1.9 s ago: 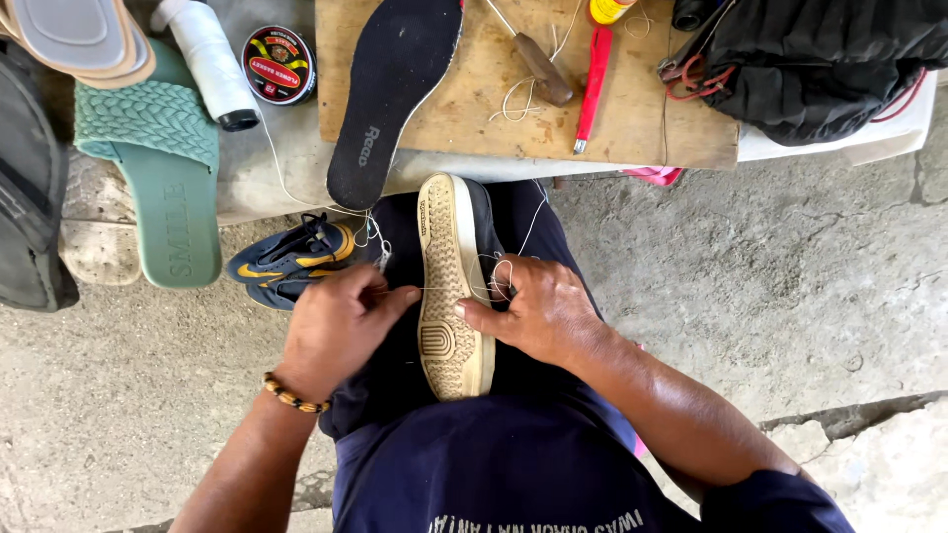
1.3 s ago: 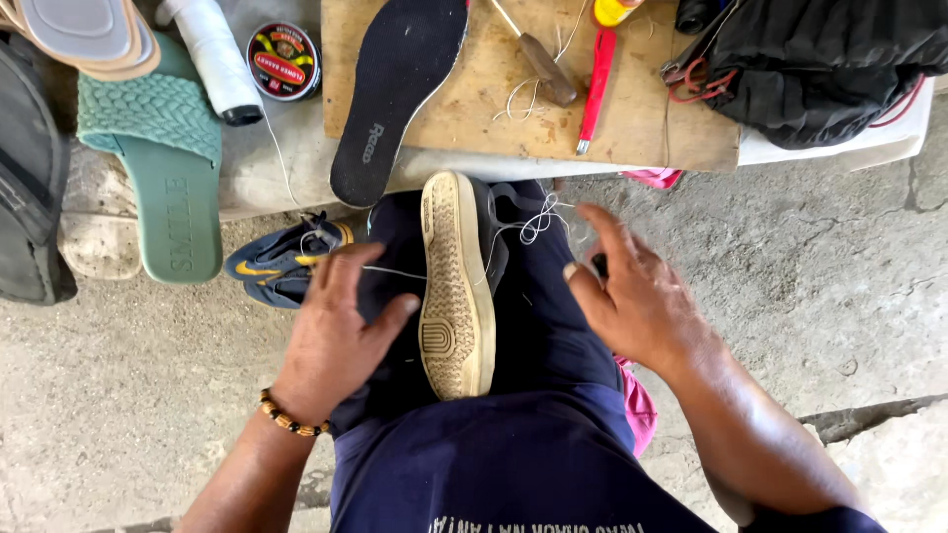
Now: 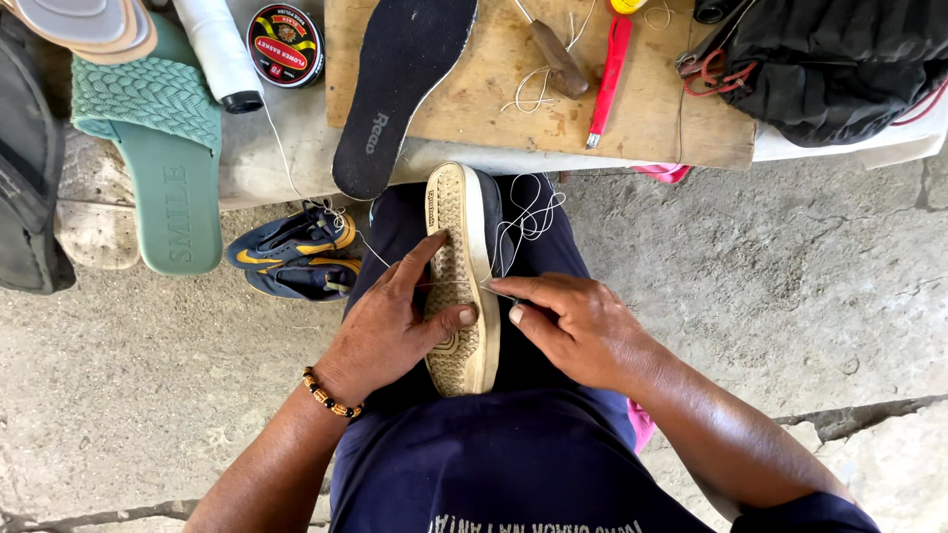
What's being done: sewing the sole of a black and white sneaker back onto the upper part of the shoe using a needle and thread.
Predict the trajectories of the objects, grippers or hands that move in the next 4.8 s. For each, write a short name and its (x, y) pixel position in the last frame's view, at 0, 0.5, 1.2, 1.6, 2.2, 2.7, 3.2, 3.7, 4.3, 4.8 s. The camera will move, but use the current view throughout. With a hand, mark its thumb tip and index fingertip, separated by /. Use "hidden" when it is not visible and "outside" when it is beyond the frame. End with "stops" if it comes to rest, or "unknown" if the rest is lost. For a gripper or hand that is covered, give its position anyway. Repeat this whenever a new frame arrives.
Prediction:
stitching awl with red and black handle: (529, 303) (531, 302) (519, 299) (522, 293) (509, 296) (510, 289) (511, 290) (521, 289) (523, 294) (599, 276)
white sewing thread: (526, 222) (526, 222) (526, 222) (526, 222) (526, 222) (524, 226) (529, 224) (530, 222) (528, 225) (534, 282)
left hand: (474, 309)/(441, 230) (474, 306)/(441, 230) (478, 315)/(450, 234) (479, 313)/(451, 235) (477, 316)/(448, 236) (428, 303)/(428, 302) (468, 307)/(475, 277) (463, 315)/(463, 315) (499, 333)/(486, 243) (499, 338)/(482, 247)
right hand: (514, 307)/(487, 279) (518, 308)/(489, 282) (513, 305)/(499, 298) (513, 307)/(504, 296) (501, 302)/(502, 294) (501, 298)/(507, 281) (493, 299)/(511, 289) (491, 300)/(518, 297) (504, 300)/(498, 297) (591, 284)/(578, 280)

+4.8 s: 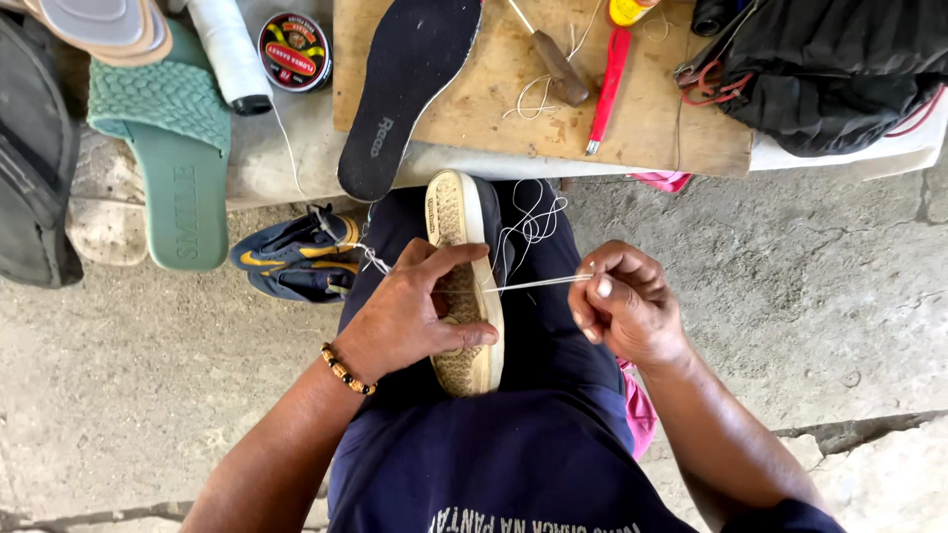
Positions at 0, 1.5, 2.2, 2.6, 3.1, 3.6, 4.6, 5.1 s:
stitching awl with red and black handle: (597, 277) (529, 283) (529, 288) (531, 296) (526, 289) (522, 283) (532, 293) (530, 306)
white sewing thread: (533, 283) (513, 262) (516, 264) (523, 249) (624, 277) (490, 284) (511, 280) (509, 296)
left hand: (498, 336)/(483, 247) (447, 307)/(453, 272) (450, 306)/(452, 271) (452, 303)/(456, 272) (447, 303)/(451, 267) (433, 308)/(426, 313) (464, 309)/(459, 291) (449, 289)/(426, 289)
right hand: (589, 285)/(576, 281) (521, 290)/(507, 273) (527, 289)/(517, 277) (518, 296)/(506, 281) (922, 326)/(895, 306) (508, 291)/(489, 248) (513, 296)/(507, 268) (472, 321)/(522, 321)

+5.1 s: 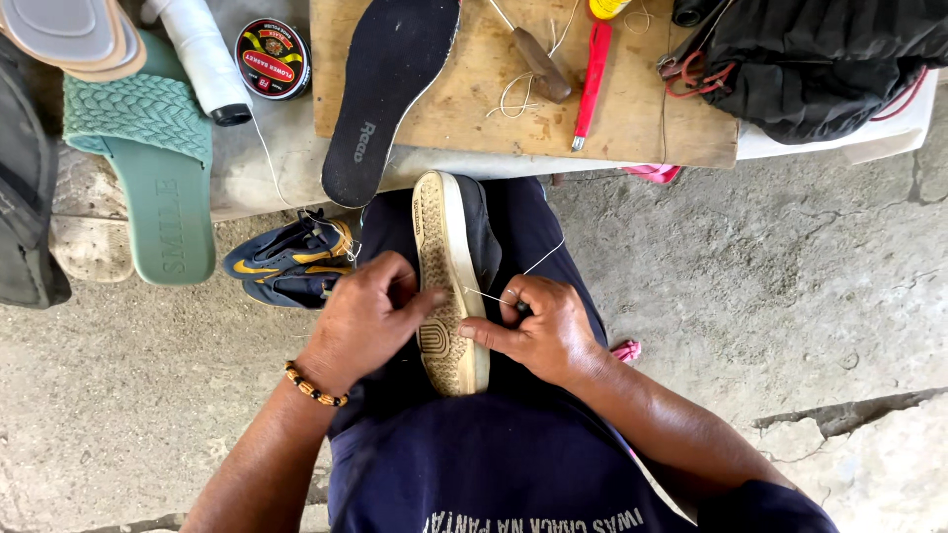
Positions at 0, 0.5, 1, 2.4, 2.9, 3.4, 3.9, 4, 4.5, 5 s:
stitching awl with red and black handle: (521, 306) (529, 293) (525, 310) (511, 301) (504, 301) (502, 299) (504, 298) (507, 297) (512, 302) (579, 278)
white sewing thread: (499, 298) (490, 284) (518, 257) (518, 257) (518, 257) (458, 324) (464, 303) (464, 302) (497, 276) (520, 286)
left hand: (440, 292)/(417, 294) (395, 289)/(368, 284) (461, 315)/(425, 232) (475, 325)/(451, 245) (473, 326)/(448, 244) (434, 333)/(447, 341) (453, 327)/(459, 287) (452, 324)/(461, 287) (477, 339)/(459, 254) (493, 349)/(471, 257)
right hand: (464, 324)/(514, 321) (487, 314)/(507, 290) (507, 317)/(484, 289) (500, 317)/(488, 304) (492, 317)/(486, 297) (491, 306)/(502, 295) (486, 311)/(499, 299) (479, 314)/(510, 301) (490, 316)/(483, 308) (565, 293)/(556, 292)

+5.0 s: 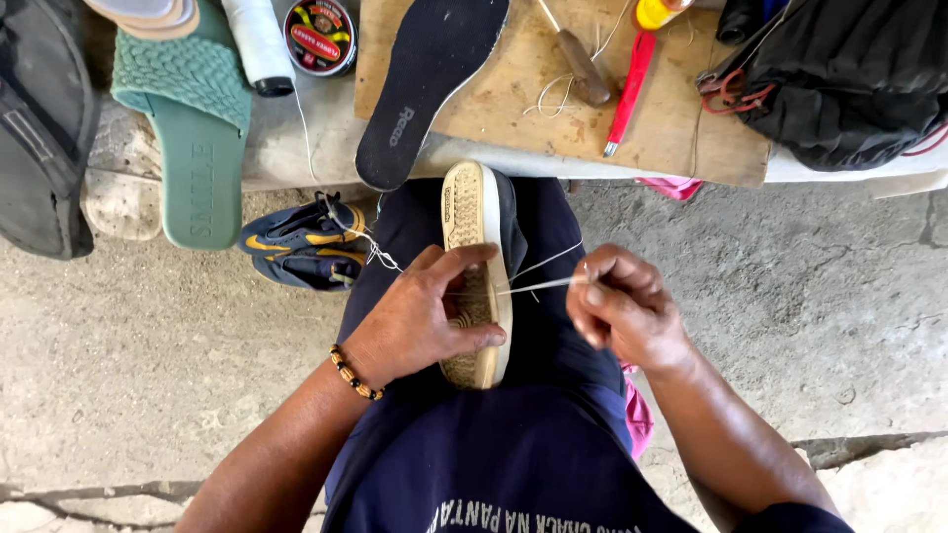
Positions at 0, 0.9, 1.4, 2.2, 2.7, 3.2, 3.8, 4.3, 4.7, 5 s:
black and white sneaker: (478, 274) (475, 278) (477, 279) (498, 292) (478, 282) (474, 282) (475, 277) (474, 279) (474, 277) (468, 292)
stitching awl with red and black handle: (597, 281) (541, 293) (548, 299) (563, 303) outside (541, 283) (535, 304) (555, 295) (531, 304) (522, 311)
white sewing thread: (536, 286) (502, 289) (508, 296) (579, 247) (611, 270) (529, 283) (548, 283) (557, 280) (545, 281) (530, 284)
left hand: (507, 345)/(491, 253) (367, 272)/(351, 244) (462, 315)/(470, 278) (594, 279)/(596, 262) (477, 286)/(479, 263) (452, 330)/(418, 343) (463, 306)/(441, 299) (412, 298)/(382, 292) (506, 362)/(462, 269) (500, 365)/(456, 274)
right hand: (583, 296)/(572, 294) (528, 296)/(520, 278) (538, 298)/(530, 285) (531, 295)/(534, 297) outside/(938, 314) (516, 296)/(519, 280) (478, 313)/(522, 298) (503, 307)/(517, 289) (506, 315)/(506, 279) (500, 325)/(502, 282)

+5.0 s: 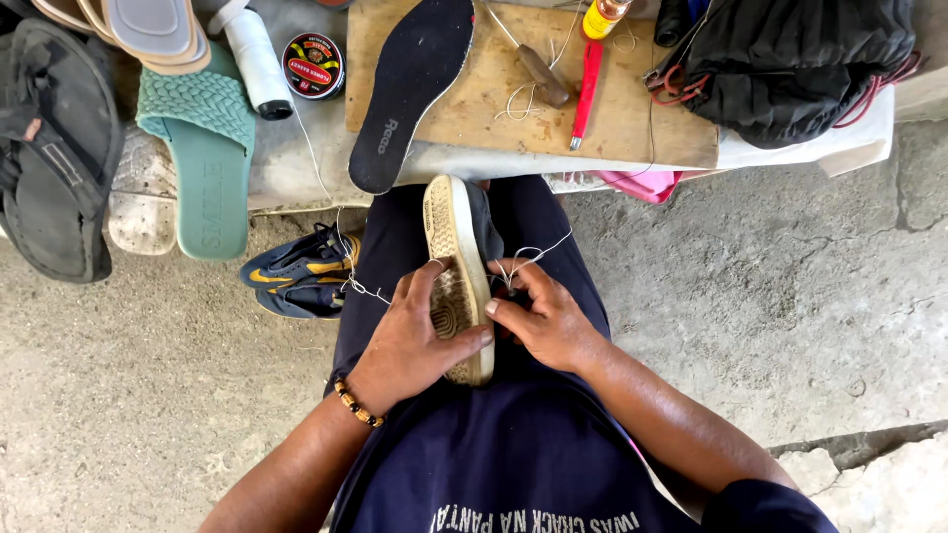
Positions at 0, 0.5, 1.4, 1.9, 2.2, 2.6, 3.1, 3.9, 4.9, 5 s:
black and white sneaker: (461, 278) (461, 280) (464, 267) (453, 248) (453, 249) (477, 257) (478, 257) (475, 251) stops
stitching awl with red and black handle: (512, 293) (534, 280) (534, 300) (506, 302) (516, 307) (535, 302) (572, 295) (544, 283) (530, 284) (527, 283)
white sewing thread: (517, 265) (539, 253) (508, 276) (491, 271) (498, 273) (517, 268) (536, 272) (530, 244) stops
left hand: (492, 336)/(448, 260) (484, 326)/(449, 258) (485, 335)/(451, 256) (466, 323)/(433, 237) (477, 322)/(438, 236) (496, 323)/(458, 240) (481, 304)/(459, 240) (492, 282)/(469, 211) (497, 295)/(472, 219) (500, 295)/(472, 219)
right hand: (492, 307)/(492, 269) (513, 287)/(509, 263) (515, 312)/(510, 284) (481, 321)/(474, 283) (489, 319)/(483, 283) (507, 316)/(500, 284) (563, 302)/(546, 291) (525, 284)/(502, 260) (527, 279)/(512, 277) (522, 283)/(510, 281)

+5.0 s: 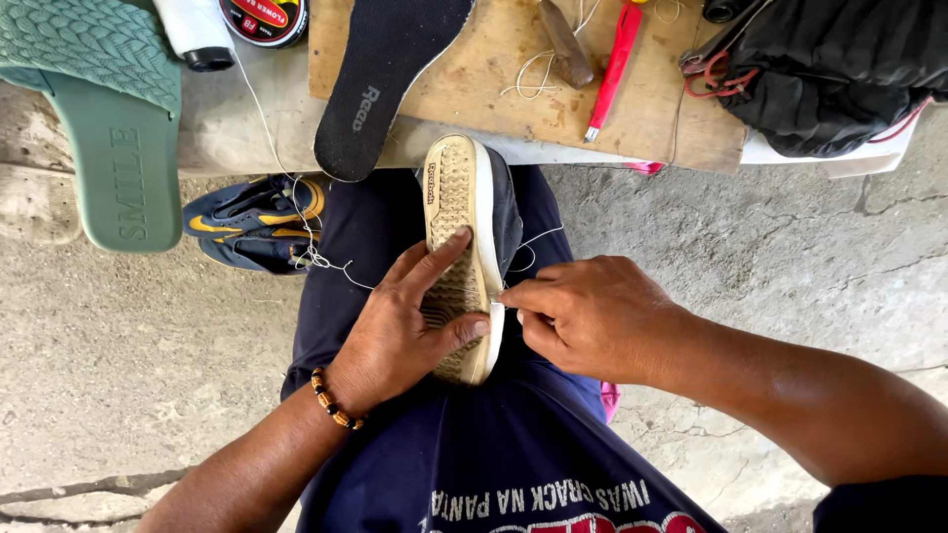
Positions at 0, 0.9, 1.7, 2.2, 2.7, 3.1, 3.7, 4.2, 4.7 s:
black and white sneaker: (470, 259) (464, 254) (472, 291) (463, 310) (469, 299) stops
stitching awl with red and black handle: (527, 312) (519, 310) (536, 294) (506, 309) (510, 304) (503, 301) (540, 297) (582, 283) (513, 313)
white sewing thread: (529, 249) (529, 249) (529, 249) (403, 298) (357, 294) (385, 279) (386, 276) (528, 288) (406, 284)
left hand: (495, 323)/(467, 226) (493, 322)/(465, 223) (497, 335)/(464, 239) (354, 301)/(348, 283) (438, 330)/(444, 323) (461, 315)/(468, 295) (464, 317)/(470, 293) (491, 352)/(487, 271) (321, 261)/(303, 291)
right hand: (522, 314)/(507, 306) (514, 314)/(505, 302) (515, 318)/(512, 307) (498, 329)/(498, 310) (500, 312)/(515, 303) (495, 315)/(508, 304) (495, 323)/(545, 306) (562, 279)/(564, 279) (468, 338)/(503, 277)

